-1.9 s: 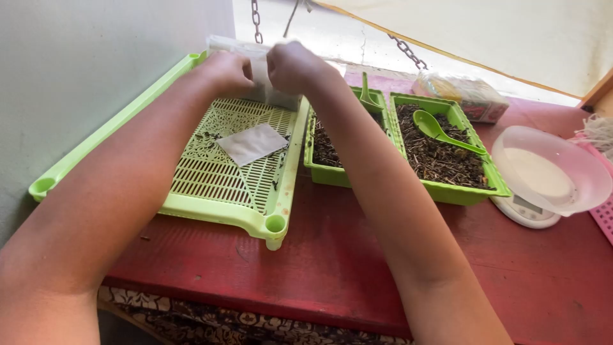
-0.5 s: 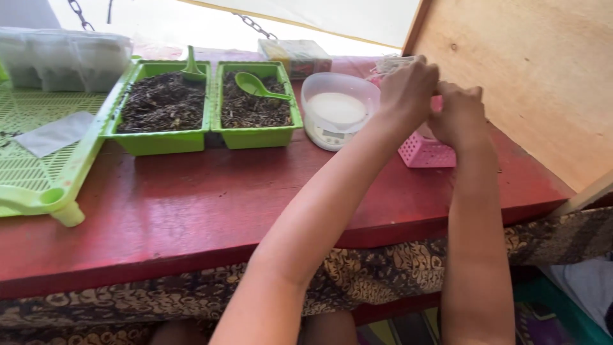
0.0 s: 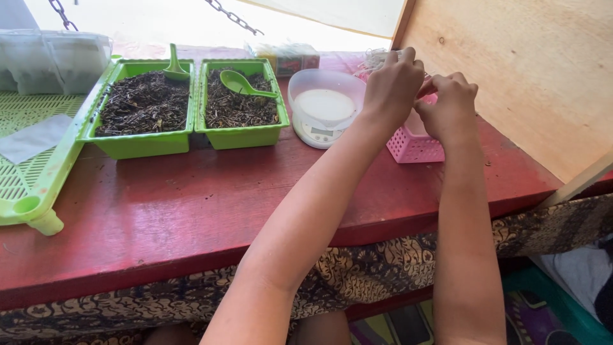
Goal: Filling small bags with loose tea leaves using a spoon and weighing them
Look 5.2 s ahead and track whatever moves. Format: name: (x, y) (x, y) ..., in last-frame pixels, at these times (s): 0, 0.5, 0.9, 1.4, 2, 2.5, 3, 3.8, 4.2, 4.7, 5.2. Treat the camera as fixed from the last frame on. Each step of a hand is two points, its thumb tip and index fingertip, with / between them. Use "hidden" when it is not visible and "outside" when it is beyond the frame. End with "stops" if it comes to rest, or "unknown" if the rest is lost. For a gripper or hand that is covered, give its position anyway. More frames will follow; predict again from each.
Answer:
white drawstring tea bag: (418, 113) (429, 94) (373, 12) (217, 36) (221, 83) (217, 83) (217, 77) (223, 79) (227, 86) (214, 77) (207, 72)
left hand: (399, 88)/(408, 78) (423, 73)/(420, 57) (370, 16)/(369, 15) (202, 30)/(196, 9) (210, 46)/(218, 62) (209, 53)/(210, 48) (203, 46)/(207, 55) (232, 103)/(215, 45) (241, 108)/(229, 66) (227, 86)/(214, 67) (222, 82)/(210, 68)
right hand: (418, 102)/(418, 97) (447, 72)/(445, 71) (391, 8)/(396, 5) (239, 36)/(230, 41) (244, 79)/(240, 65) (244, 80)/(236, 71) (242, 80)/(227, 70) (237, 84)/(234, 75) (238, 90)/(233, 82) (262, 81)/(264, 81) (269, 97)/(275, 95)

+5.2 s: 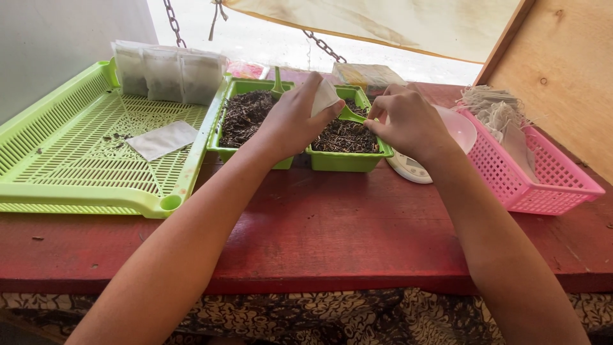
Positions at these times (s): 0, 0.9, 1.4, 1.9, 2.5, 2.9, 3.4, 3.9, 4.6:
green plastic spoon: (352, 115) (373, 81) (384, 106) (381, 117) (370, 108) (367, 93) (358, 93) (371, 100) (369, 109)
right hand: (368, 124)/(372, 123) (390, 81)/(388, 63) (403, 83)/(403, 83) (387, 90)/(391, 80) (382, 93)/(384, 80) (383, 92)/(384, 80) (376, 94)/(377, 96) (385, 99)/(382, 90) (380, 94)/(379, 96)

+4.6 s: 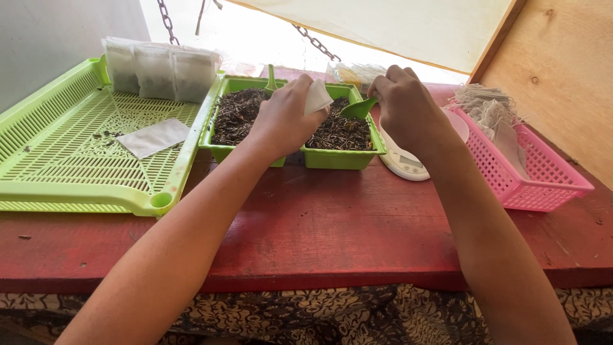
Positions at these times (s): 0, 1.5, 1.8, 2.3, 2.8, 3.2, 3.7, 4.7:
green plastic spoon: (362, 107) (359, 120) (361, 122) (362, 100) (363, 119) (368, 126) (362, 121) (361, 118)
right hand: (374, 92)/(373, 94) (364, 101)/(364, 110) (367, 107)/(365, 112) (392, 87)/(371, 80) (386, 107)/(373, 103) (378, 104)/(376, 110) (366, 117)/(362, 117) (365, 110)/(361, 110)

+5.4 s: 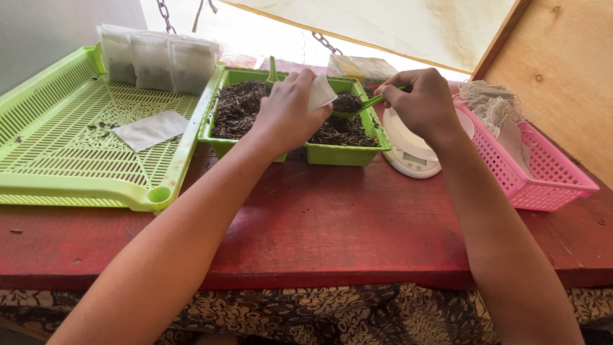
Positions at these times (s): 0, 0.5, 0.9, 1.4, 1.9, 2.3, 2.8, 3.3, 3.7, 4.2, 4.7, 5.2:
white drawstring tea bag: (322, 93) (326, 101) (326, 103) (326, 104) (329, 106) (330, 104) (336, 103) (339, 97) (335, 96) (323, 88) (332, 90) (340, 87)
green plastic spoon: (359, 103) (368, 96) (370, 97) (372, 96) (369, 94) (364, 92) (361, 87) (365, 69) (364, 56) (375, 77) (359, 124) (359, 124)
left hand: (328, 108)/(317, 85) (335, 117)/(321, 107) (335, 120)/(320, 111) (335, 121)/(318, 114) (342, 123)/(322, 114) (344, 121)/(322, 114) (346, 125)/(328, 99) (336, 76)/(353, 68) (338, 80)/(340, 67) (326, 69)/(317, 71) (336, 74)/(326, 71) (337, 72)/(331, 61)
right hand: (386, 92)/(379, 92) (399, 78)/(387, 84) (406, 76)/(388, 84) (408, 72)/(390, 81) (391, 74)/(377, 79) (377, 77)/(369, 80) (366, 91)/(361, 83) (370, 73)/(372, 55) (391, 57)/(392, 41) (400, 66)/(402, 60) (374, 81)/(369, 87) (360, 79)/(362, 85)

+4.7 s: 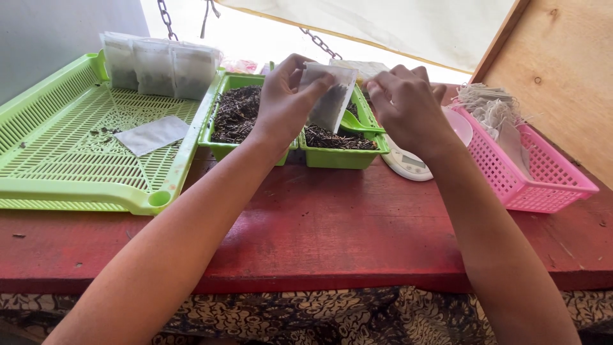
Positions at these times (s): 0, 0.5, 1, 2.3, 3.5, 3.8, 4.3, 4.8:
white drawstring tea bag: (329, 95) (337, 92) (360, 71) (351, 77) (362, 69) (360, 71) (353, 70) (352, 84)
left hand: (333, 79)/(323, 77) (333, 77)/(328, 66) (347, 106)/(337, 87) (351, 88)/(346, 82) (346, 92)/(346, 83) (346, 96)/(345, 90) (349, 84)/(344, 86) (348, 87)/(340, 90)
right hand: (370, 85)/(366, 91) (357, 84)/(358, 90) (386, 63)/(385, 74) (352, 92)/(348, 78) (354, 97)/(352, 82) (354, 103)/(355, 82) (345, 94)/(344, 76) (354, 85)/(352, 79)

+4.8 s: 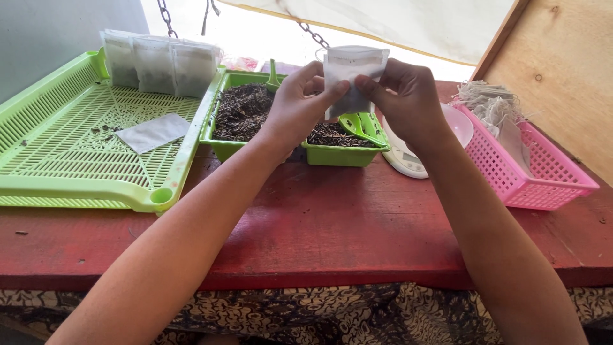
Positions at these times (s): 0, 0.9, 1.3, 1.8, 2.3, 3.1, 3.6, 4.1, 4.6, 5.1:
white drawstring tea bag: (352, 80) (359, 71) (361, 69) (341, 50) (346, 45) (349, 49) (355, 53) (360, 49) (356, 51) (356, 59)
left hand: (349, 84)/(341, 87) (342, 71)/(333, 78) (352, 87)/(344, 78) (336, 70)/(329, 64) (349, 76)/(343, 75) (345, 69)/(338, 70) (345, 82)/(342, 71) (349, 77)/(340, 68) (343, 72)/(340, 68) (345, 78)/(342, 71)
right hand: (355, 82)/(353, 75) (353, 83)/(350, 76) (355, 80)/(352, 71) (348, 88)/(346, 87) (350, 83)/(354, 89) (355, 78)/(353, 78) (356, 70)/(352, 70) (363, 68)/(361, 62) (357, 74)/(351, 65) (350, 78)/(350, 68)

